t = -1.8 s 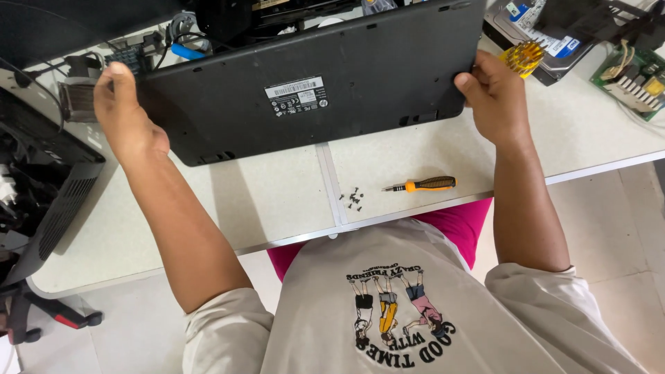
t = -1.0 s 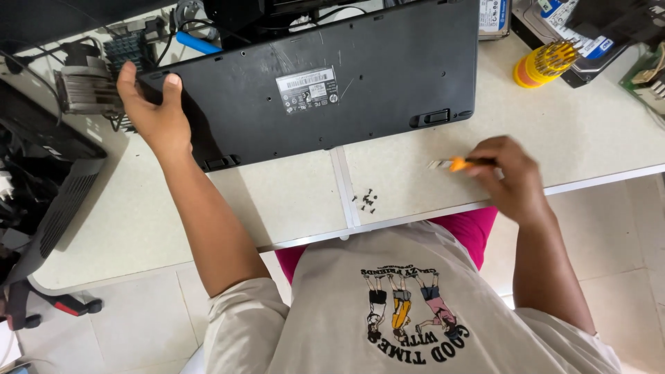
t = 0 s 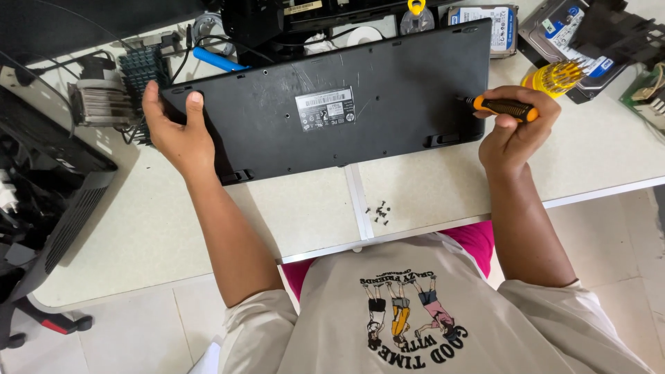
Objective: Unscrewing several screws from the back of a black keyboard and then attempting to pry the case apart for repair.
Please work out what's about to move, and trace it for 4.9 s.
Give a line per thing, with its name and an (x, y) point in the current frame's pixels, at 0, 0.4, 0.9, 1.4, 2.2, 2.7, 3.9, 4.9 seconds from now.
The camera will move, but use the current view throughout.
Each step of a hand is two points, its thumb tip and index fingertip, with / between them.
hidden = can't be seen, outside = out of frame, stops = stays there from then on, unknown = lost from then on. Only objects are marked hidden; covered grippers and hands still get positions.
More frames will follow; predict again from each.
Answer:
orange and black screwdriver: (501, 106) (503, 99) (485, 108) (486, 100) (483, 93) (482, 101) (486, 94) (498, 96)
right hand: (508, 123)/(519, 100) (514, 110)/(521, 89) (490, 126)/(501, 96) (499, 106)/(498, 93) (493, 100)/(491, 80) (490, 115)/(515, 102) (501, 107)/(515, 94) (517, 107)/(542, 98)

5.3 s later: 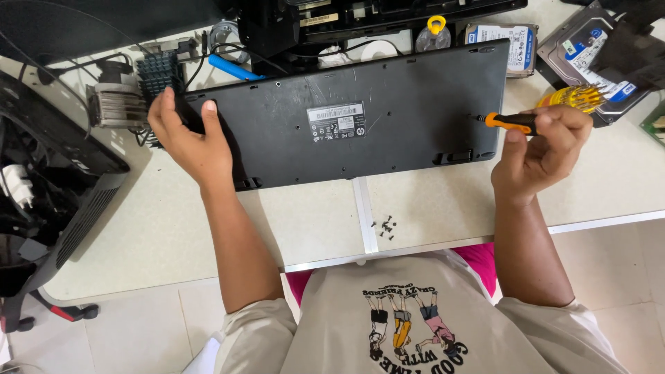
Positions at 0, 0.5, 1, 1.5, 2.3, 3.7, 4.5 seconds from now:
orange and black screwdriver: (511, 122) (523, 126) (541, 126) (536, 174) (509, 180) (512, 166) (515, 159)
small black screw: hidden hidden (482, 122) (453, 158) (412, 208) stops
left hand: (205, 104)/(170, 89) (426, 142)/(436, 121) (467, 114)/(467, 120) (401, 198)/(405, 208) (412, 170)/(420, 162) (410, 161)/(417, 166) (404, 158)/(414, 167)
right hand: (520, 130)/(541, 120) (531, 128)/(553, 119) (560, 135)/(582, 118) (540, 181)/(567, 170) (504, 189)/(526, 181) (512, 168)/(520, 166) (516, 172)/(553, 165)

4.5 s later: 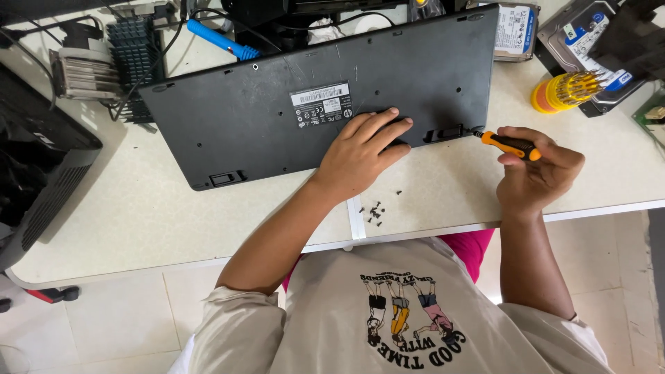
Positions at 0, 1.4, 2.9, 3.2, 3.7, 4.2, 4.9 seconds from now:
right hand: (506, 156)/(543, 150) (530, 149)/(533, 145) (529, 149)/(553, 133) (516, 155)/(548, 147) (499, 162)/(528, 157) (527, 158)/(545, 158) (535, 154)/(543, 146)

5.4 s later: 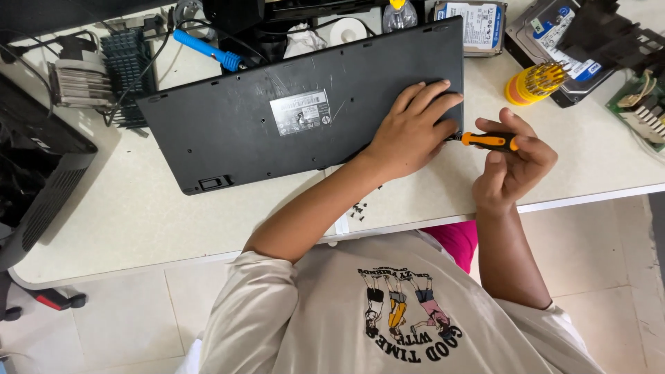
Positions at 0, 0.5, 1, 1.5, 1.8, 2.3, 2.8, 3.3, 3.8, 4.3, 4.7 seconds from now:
black keyboard: (309, 109) (309, 110) (314, 113) (314, 113) (314, 113) (313, 114) (306, 114) (298, 121) (291, 112) (299, 97) (303, 96)
orange and black screwdriver: (486, 140) (479, 142) (502, 145) (453, 146) (455, 146) (457, 144) (467, 148) (470, 148) (460, 148) (429, 143) (428, 144)
left hand: (447, 132)/(446, 131) (446, 132)/(444, 136) (445, 125)/(436, 124) (345, 180)/(344, 190) (334, 189)/(334, 190) (310, 137)/(274, 82) (299, 75)/(264, 67) (293, 118)/(254, 88) (297, 121)/(254, 93) (285, 104)/(275, 80) (286, 103)/(273, 81)
right hand: (500, 152)/(518, 145) (490, 157)/(509, 147) (528, 139)/(549, 122) (476, 131)/(485, 104) (478, 131)/(484, 104) (480, 132)/(487, 109) (486, 130)/(498, 112) (486, 137)/(501, 117) (473, 131)/(487, 124) (423, 143)/(437, 135) (534, 106)/(538, 109)

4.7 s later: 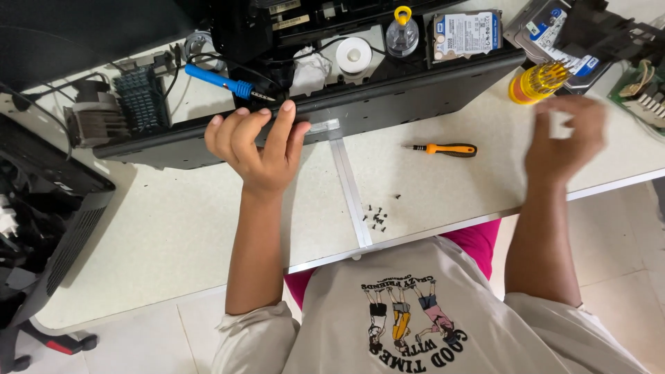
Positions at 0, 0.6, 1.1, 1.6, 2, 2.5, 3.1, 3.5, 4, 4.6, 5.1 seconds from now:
black keyboard: (322, 117) (324, 116) (301, 128) (312, 119) (315, 118) (312, 115) (310, 118) (309, 119) (313, 121) (323, 114) (322, 118)
left hand: (305, 125)/(290, 106) (307, 125)/(293, 108) (299, 129)/(287, 109) (299, 127)/(287, 106) (300, 127)/(287, 105) (304, 130)/(293, 107) (302, 130)/(294, 111) (309, 129)/(293, 116) (315, 122)/(295, 111) (319, 123)/(297, 111) (324, 122)/(298, 109)
right hand: (539, 105)/(543, 108) (575, 72)/(581, 75) (441, 49)/(425, 40) (567, 46)/(540, 36) (555, 38)/(528, 36) (544, 42)/(517, 23) (546, 51)/(518, 27) (558, 58)/(529, 34) (516, 28)/(533, 53) (525, 27)/(512, 35) (542, 50)/(545, 39)

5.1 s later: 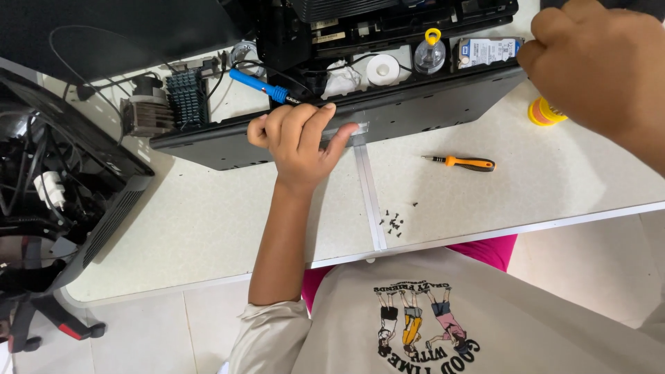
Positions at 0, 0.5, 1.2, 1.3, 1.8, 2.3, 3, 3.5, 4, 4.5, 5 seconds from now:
black keyboard: (350, 122) (349, 117) (352, 115) (352, 114) (352, 116) (347, 121) (332, 126) (337, 136) (331, 146) (315, 141) (304, 144)
left hand: (355, 123)/(331, 110) (353, 121)/(324, 110) (352, 120)/(322, 111) (353, 119)/(322, 110) (352, 121)/(322, 112) (351, 124)/(324, 114) (343, 134)/(319, 133) (332, 137)/(325, 132) (192, 160)/(167, 154) (193, 164)/(171, 158) (192, 167)/(166, 160)
right hand: (562, 73)/(565, 63) (606, 43)/(594, 44) (581, 102)/(578, 101) (583, 102)/(579, 101) (577, 105)/(576, 100) (374, 92)/(367, 76) (356, 85)/(370, 97) (357, 97)/(367, 106) (362, 117)/(353, 111) (247, 141)/(244, 139) (207, 158)/(201, 159)

